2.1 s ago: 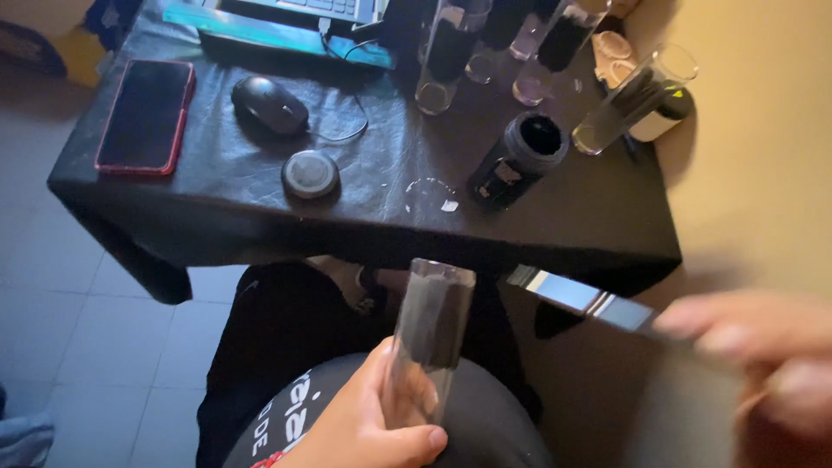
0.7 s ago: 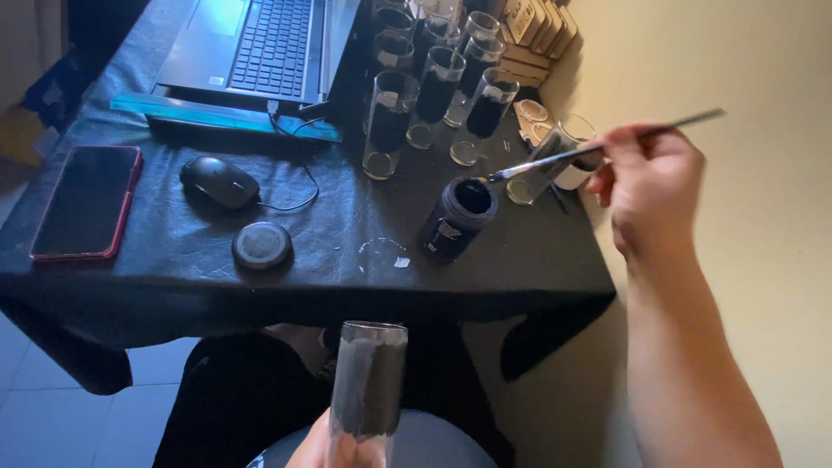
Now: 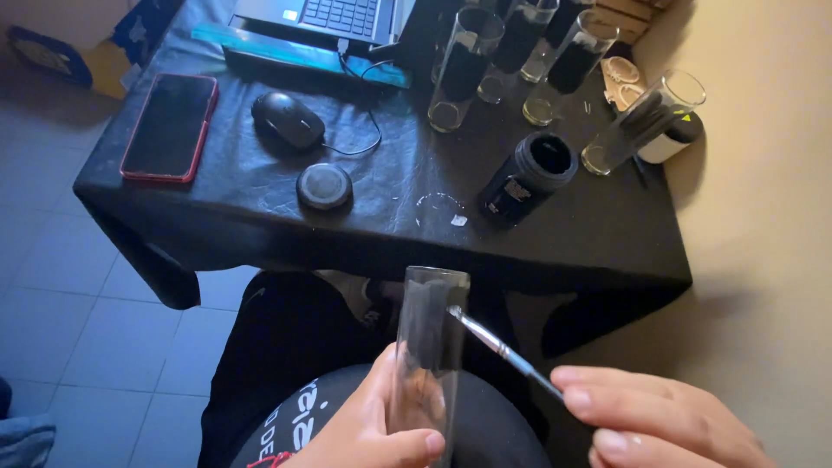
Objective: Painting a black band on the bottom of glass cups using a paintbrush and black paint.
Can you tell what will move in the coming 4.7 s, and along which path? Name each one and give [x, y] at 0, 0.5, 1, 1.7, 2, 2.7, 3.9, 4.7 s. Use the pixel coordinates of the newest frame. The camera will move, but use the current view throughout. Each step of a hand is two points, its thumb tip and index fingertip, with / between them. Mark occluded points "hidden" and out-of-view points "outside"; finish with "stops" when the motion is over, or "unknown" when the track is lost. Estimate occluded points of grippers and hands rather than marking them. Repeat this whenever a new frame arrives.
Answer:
black-handled paintbrush: [546, 383] [529, 418] [561, 405] [515, 456] [543, 322] [587, 112] [524, 374] [494, 410]
left hand: [446, 411]/[443, 338] [441, 418]/[446, 340] [442, 421]/[449, 340] [430, 441]/[450, 350] [417, 435]/[437, 363] [422, 364]/[427, 350] [438, 431]/[433, 339] [436, 433]/[427, 342]
right hand: outside/[593, 440] outside/[563, 461] outside outside/[557, 464] unknown

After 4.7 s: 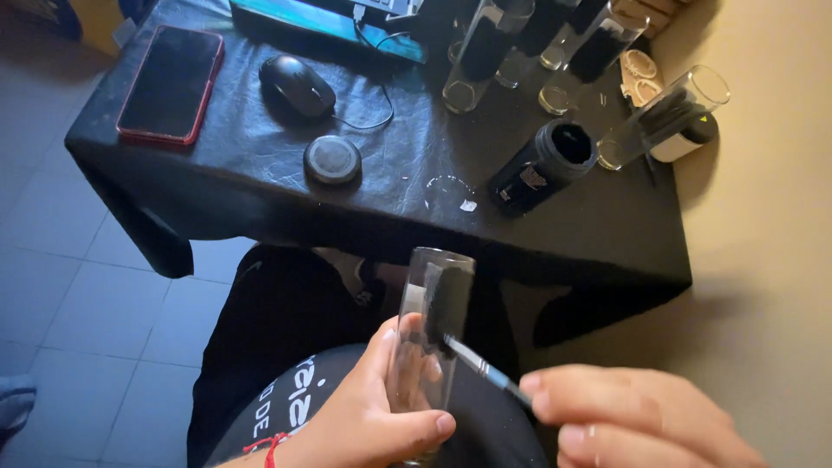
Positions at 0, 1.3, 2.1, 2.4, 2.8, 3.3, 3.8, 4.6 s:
black-handled paintbrush: [523, 395] [522, 353] [553, 422] [523, 411] [631, 391] [630, 340] [625, 338] [592, 330]
tall glass with black band: [428, 341] [436, 337] [430, 341] [428, 342] [409, 355] [395, 355] stops
left hand: [451, 415]/[439, 323] [460, 424]/[426, 316] [456, 419]/[429, 321] [450, 420]/[435, 325] [382, 413]/[445, 360] [344, 396]/[436, 384] [340, 399]/[434, 390] [338, 397]/[433, 394]
right hand: outside/[563, 439] [548, 446]/[552, 412] outside/[602, 458] outside/[587, 465] [819, 443]/[791, 422] [670, 341]/[684, 323] [668, 343]/[671, 331] [651, 321]/[640, 305]

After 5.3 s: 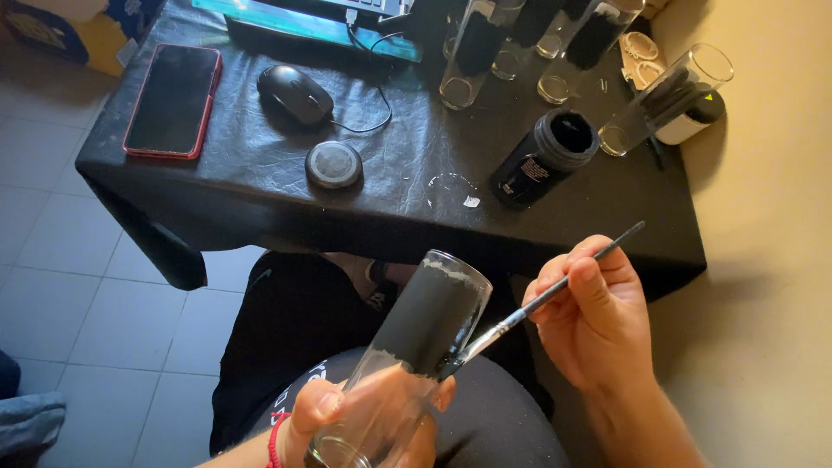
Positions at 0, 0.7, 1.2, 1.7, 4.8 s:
black-handled paintbrush: [546, 296] [579, 303] [600, 290] [639, 267] [806, 78]
tall glass with black band: [400, 361] [402, 358] [401, 358] [400, 363] [557, 74]
tall glass with thin grey band: [664, 100] [664, 100] [664, 100] [664, 100] [762, 44]
left hand: [339, 407]/[437, 400] [336, 405]/[437, 392] [335, 403]/[438, 390] [331, 406]/[419, 395] unknown
right hand: [583, 265]/[572, 267] [627, 262]/[614, 265] [632, 267]/[631, 281] [706, 248]/[692, 251] [786, 78]/[773, 86]

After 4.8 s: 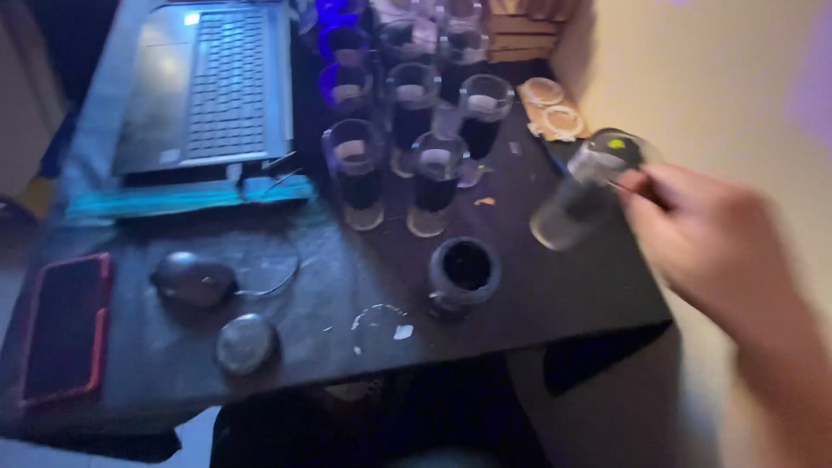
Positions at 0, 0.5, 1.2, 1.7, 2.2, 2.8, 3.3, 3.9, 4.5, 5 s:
black-handled paintbrush: [650, 195] [545, 452] [511, 244] [473, 240] [543, 261] [627, 368] outside outside outside outside
tall glass with thin grey band: [582, 192] [461, 443] [368, 341] [349, 348] [332, 355] [379, 394] outside outside outside outside
right hand: [630, 198]/[623, 203] outside/[626, 447] [521, 269]/[514, 258] [479, 258]/[480, 249] [576, 253]/[564, 256] [711, 359]/[716, 357] unknown

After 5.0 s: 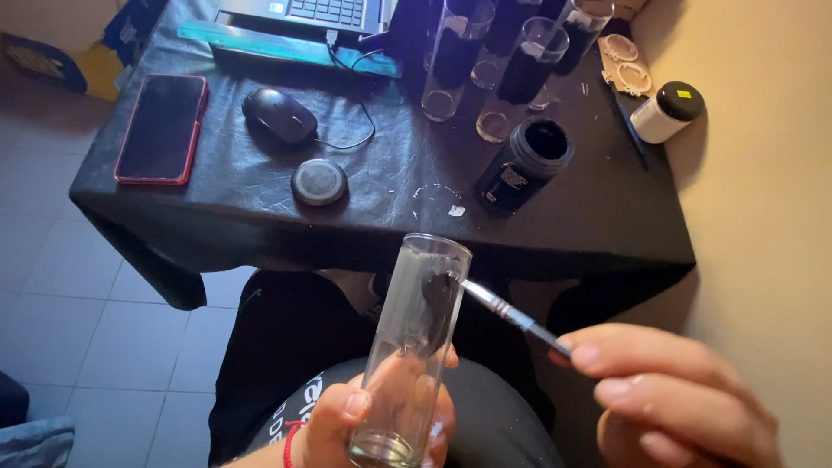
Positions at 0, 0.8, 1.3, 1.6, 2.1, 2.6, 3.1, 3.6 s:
black-handled paintbrush: [559, 346] [566, 420] [576, 409] [556, 396] [559, 419] [553, 389] [561, 406] [560, 405]
left hand: [368, 405]/[451, 360] [365, 399]/[449, 354] [366, 409]/[448, 367] [375, 424]/[454, 374] [394, 427]/[458, 360] [396, 421]/[441, 380] [408, 419]/[452, 358] [413, 423]/[451, 345]
right hand: [652, 412]/[610, 397] outside/[612, 463] outside [637, 466]/[587, 416] outside [635, 453]/[618, 436] [679, 447]/[646, 436] [695, 439]/[642, 430]

